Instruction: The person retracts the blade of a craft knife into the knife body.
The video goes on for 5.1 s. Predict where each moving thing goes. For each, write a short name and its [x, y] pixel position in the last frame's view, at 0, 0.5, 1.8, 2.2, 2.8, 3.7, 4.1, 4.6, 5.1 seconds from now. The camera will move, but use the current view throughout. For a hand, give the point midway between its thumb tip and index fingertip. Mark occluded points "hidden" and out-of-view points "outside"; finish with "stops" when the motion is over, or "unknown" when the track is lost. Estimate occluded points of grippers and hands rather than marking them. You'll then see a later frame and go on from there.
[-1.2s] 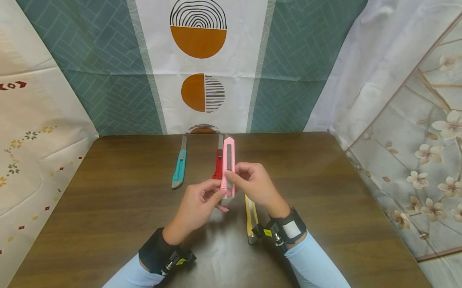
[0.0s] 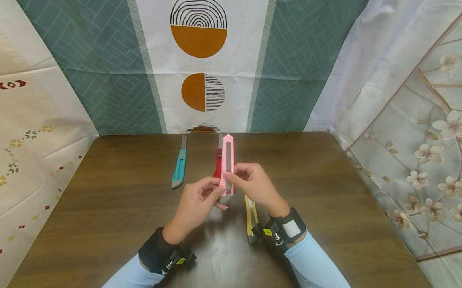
pink craft knife: [227, 168] [224, 170] [234, 177] [239, 185] [240, 199] [244, 212] [245, 212] [244, 213] [239, 222]
left hand: [225, 188] [224, 188] [229, 196] [231, 204] [233, 220] [237, 234] [237, 235] [236, 233] [218, 189]
right hand: [221, 178] [221, 179] [229, 160] [228, 164] [227, 176] [236, 191] [236, 192] [237, 191] [247, 178]

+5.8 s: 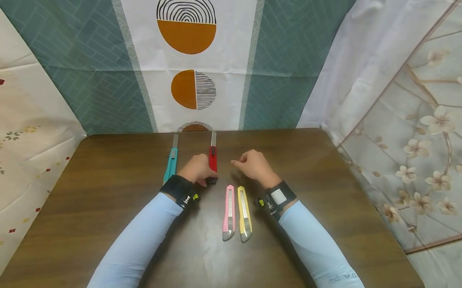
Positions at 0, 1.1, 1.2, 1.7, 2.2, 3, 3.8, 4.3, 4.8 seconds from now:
red craft knife: [213, 162] [229, 183] stops
left hand: [211, 174] [229, 202] [229, 202] [225, 201] stops
right hand: [234, 167] [222, 160] [222, 160] [217, 161] stops

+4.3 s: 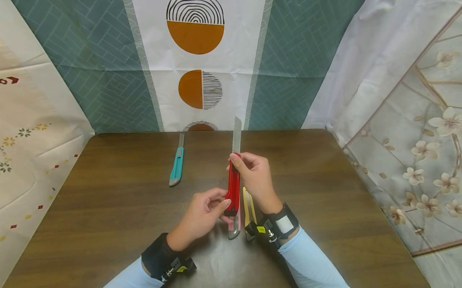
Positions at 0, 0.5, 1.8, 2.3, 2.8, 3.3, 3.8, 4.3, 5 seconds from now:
red craft knife: [234, 182] [233, 182] [229, 179] [229, 178] [227, 178] [227, 177] [226, 175] stops
left hand: [232, 202] [231, 201] [228, 197] [227, 197] [227, 197] [226, 196] stops
right hand: [227, 159] [225, 160] [222, 162] [224, 163] [221, 164] [221, 164] [220, 166] [218, 168] [217, 170]

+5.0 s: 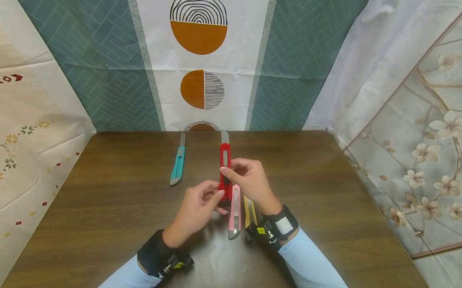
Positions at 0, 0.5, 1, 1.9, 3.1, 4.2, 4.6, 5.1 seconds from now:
left hand: [225, 193] [224, 192] [224, 192] [222, 190] [219, 188] stops
right hand: [219, 170] [220, 171] [218, 172] [217, 173] [216, 177] stops

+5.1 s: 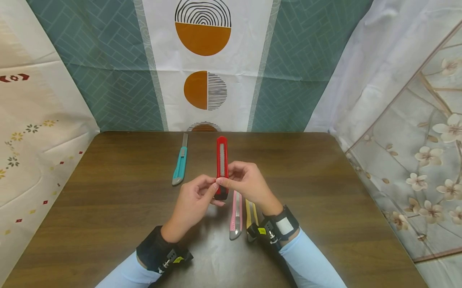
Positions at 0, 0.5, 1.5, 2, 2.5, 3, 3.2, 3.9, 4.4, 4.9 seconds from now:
red craft knife: [222, 168] [225, 173] [223, 186] [221, 200] [222, 209] [225, 211] stops
left hand: [220, 186] [221, 190] [221, 203] [219, 221] [219, 232] [221, 232] [222, 232] [223, 231] [193, 186] [179, 176]
right hand: [217, 179] [222, 168] [219, 162] [217, 176] [220, 185] [225, 189] [224, 190] [224, 187] [226, 166] [228, 169]

